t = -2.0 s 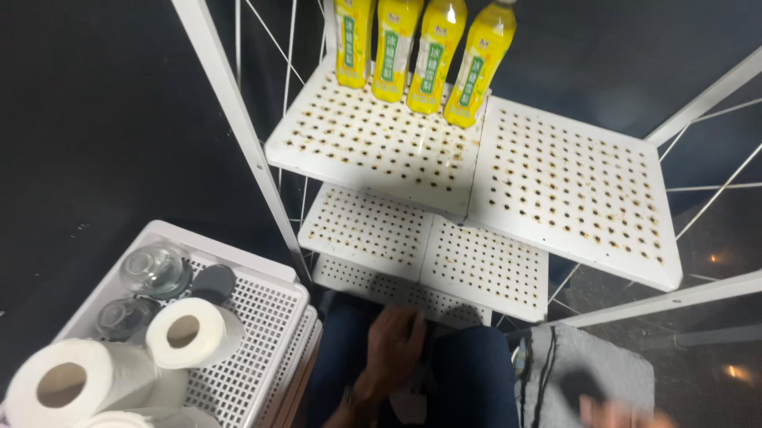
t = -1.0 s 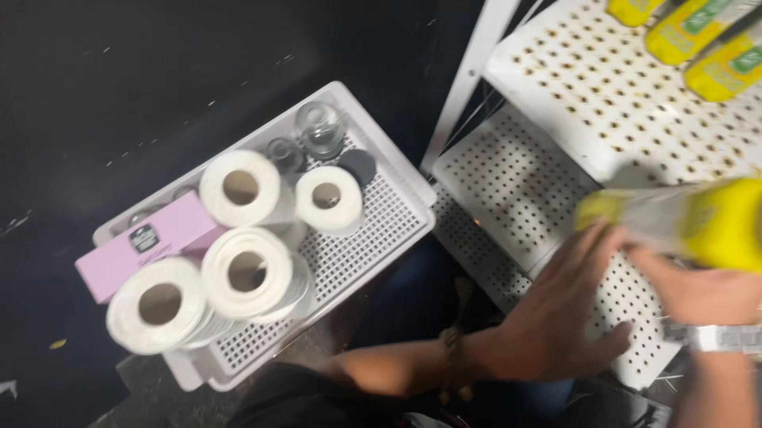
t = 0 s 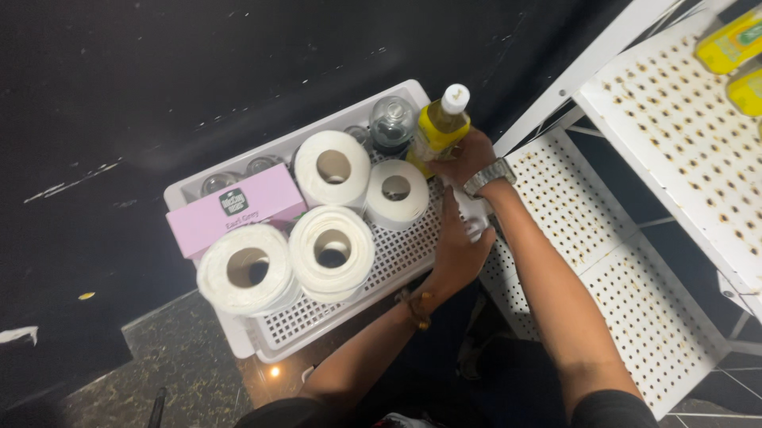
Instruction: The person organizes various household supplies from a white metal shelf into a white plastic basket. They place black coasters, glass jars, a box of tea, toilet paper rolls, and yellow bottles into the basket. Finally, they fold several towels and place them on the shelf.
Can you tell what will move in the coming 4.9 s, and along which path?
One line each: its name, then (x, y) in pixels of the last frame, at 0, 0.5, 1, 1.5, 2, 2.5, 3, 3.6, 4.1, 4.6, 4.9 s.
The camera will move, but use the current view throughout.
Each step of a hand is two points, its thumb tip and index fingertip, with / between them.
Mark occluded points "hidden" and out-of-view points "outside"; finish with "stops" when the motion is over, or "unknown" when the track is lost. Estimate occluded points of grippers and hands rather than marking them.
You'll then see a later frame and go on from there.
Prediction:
yellow drink bottle: (748, 90) (748, 90) outside outside (515, 195) (466, 172) (474, 185) stops
yellow drink bottle: (730, 42) (730, 42) (730, 42) (730, 42) (730, 42) (730, 42) (730, 42) outside outside (503, 252) (420, 255)
left hand: (492, 232)/(451, 190) (554, 298)/(563, 292) outside outside (514, 282)/(488, 225) (471, 247)/(441, 200) (579, 274)/(586, 236) outside outside (510, 329)/(480, 266) (443, 339)/(398, 284)
right hand: (420, 170)/(431, 128) (534, 210)/(547, 183) outside outside (493, 224)/(529, 195) (443, 204)/(480, 168) (605, 224)/(631, 190) outside outside (491, 279)/(512, 245) (396, 274)/(433, 243)

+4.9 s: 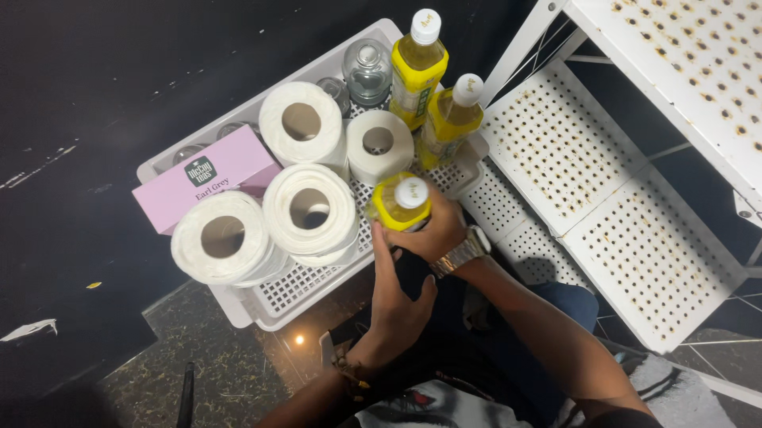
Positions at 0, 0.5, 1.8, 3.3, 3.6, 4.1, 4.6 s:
yellow drink bottle: (400, 203) (377, 191) stops
yellow drink bottle: hidden hidden outside (478, 182) (433, 177) (421, 166) (421, 166)
left hand: (429, 285)/(378, 234) (424, 299)/(380, 256) outside (471, 253)/(436, 198) (447, 258)/(403, 206) (443, 289)/(453, 265) (496, 313)/(489, 243)
right hand: (376, 225)/(413, 188) (396, 254)/(410, 218) outside (437, 198)/(462, 192) (403, 212)/(424, 206) (468, 260)/(492, 235) (514, 366)/(562, 355)

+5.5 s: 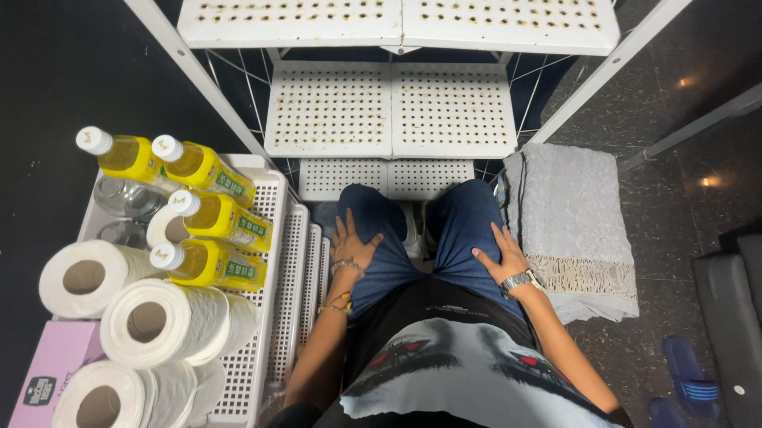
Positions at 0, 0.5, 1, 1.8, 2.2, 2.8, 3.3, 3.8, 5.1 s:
gray towel with lace trim: (575, 226) (575, 226) (596, 211) (616, 191) (432, 226) (427, 222) (435, 201) (430, 230) outside
left hand: (384, 240)/(350, 216) (500, 208)/(489, 199) (565, 177)/(538, 178) (593, 175)/(578, 172) (388, 272)/(384, 279) (364, 244)/(369, 225) (384, 186)/(377, 175) (371, 226)/(335, 227) outside
right hand: (474, 258)/(493, 231) (524, 303)/(538, 290) (513, 265)/(555, 250) (645, 293)/(656, 266) (504, 278)/(479, 248) (519, 229)/(509, 216) (540, 188)/(526, 179) (518, 240)/(522, 218) unknown

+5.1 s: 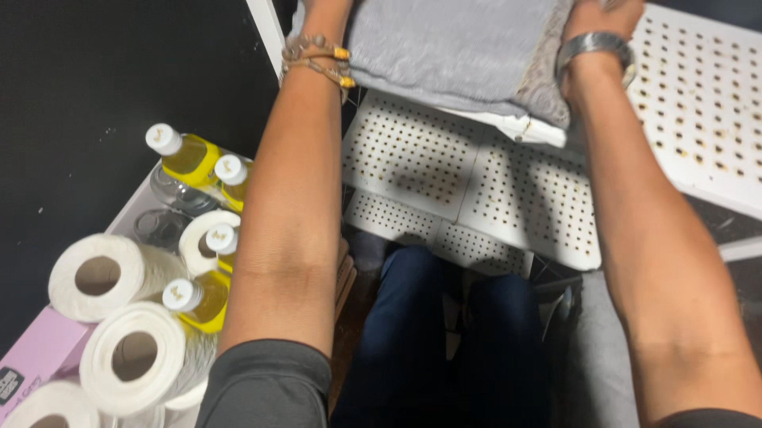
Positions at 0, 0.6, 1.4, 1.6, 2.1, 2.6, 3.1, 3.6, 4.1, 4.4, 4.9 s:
gray towel with lace trim: (452, 53) (430, 35) (449, 68) stops
plain gray towel: (601, 351) (601, 351) (601, 351) (660, 405) (673, 402) (513, 334) (458, 326) (474, 335) (473, 397) (478, 347) (464, 353)
left hand: outside (391, 22)/(376, 7) (557, 334)/(542, 307) (617, 358)/(586, 315) (681, 345)/(618, 311) (452, 335)/(404, 298) (431, 289)/(431, 238) (429, 347)/(459, 334) outside (421, 296)/(405, 262) (422, 353)/(387, 315)

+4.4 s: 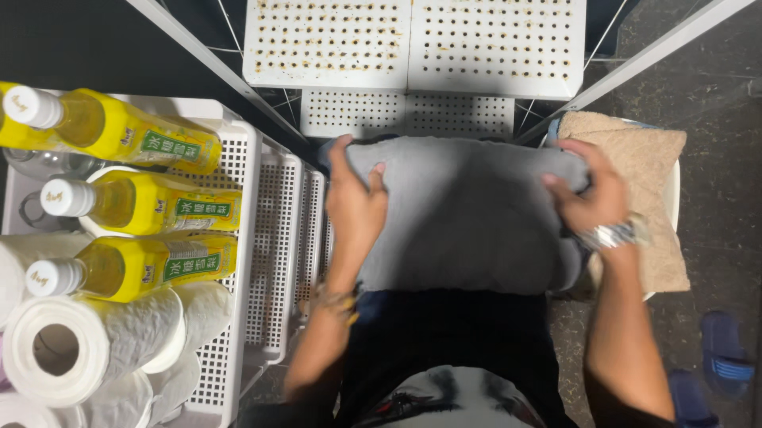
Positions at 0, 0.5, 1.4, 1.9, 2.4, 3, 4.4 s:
plain gray towel: (458, 214) (450, 224) outside outside outside outside outside
beige towel: (631, 190) (631, 190) (631, 190) (631, 190) (631, 190) (631, 190) (529, 167)
left hand: (379, 182)/(350, 150) (396, 238)/(356, 212) unknown
right hand: (545, 190)/(560, 159) (519, 236)/(552, 205) outside unknown

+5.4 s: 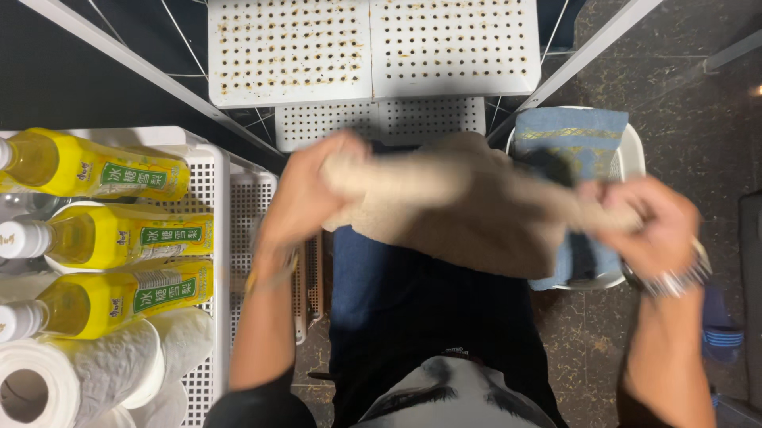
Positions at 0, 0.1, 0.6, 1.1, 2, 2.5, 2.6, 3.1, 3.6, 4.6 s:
beige towel: (458, 202) (464, 241) (456, 238) (444, 217) (458, 44) (334, 31) (313, 21) (295, 63) stops
left hand: (368, 201)/(370, 173) (360, 290)/(358, 268) (360, 213)/(329, 200) (393, 225)/(345, 217) (282, 86)/(241, 11) (238, 67)/(214, 40) (215, 40)/(188, 15) (226, 74)/(200, 71) (366, 159)/(375, 154) (484, 172)/(483, 163)
right hand: (580, 226)/(604, 220) (616, 297)/(635, 305) (579, 217)/(596, 193) (506, 214)/(528, 208) (664, 51)/outside (429, 12)/outside outside (347, 41)/(377, 13) (507, 173)/(520, 158) (530, 255)/(551, 217)

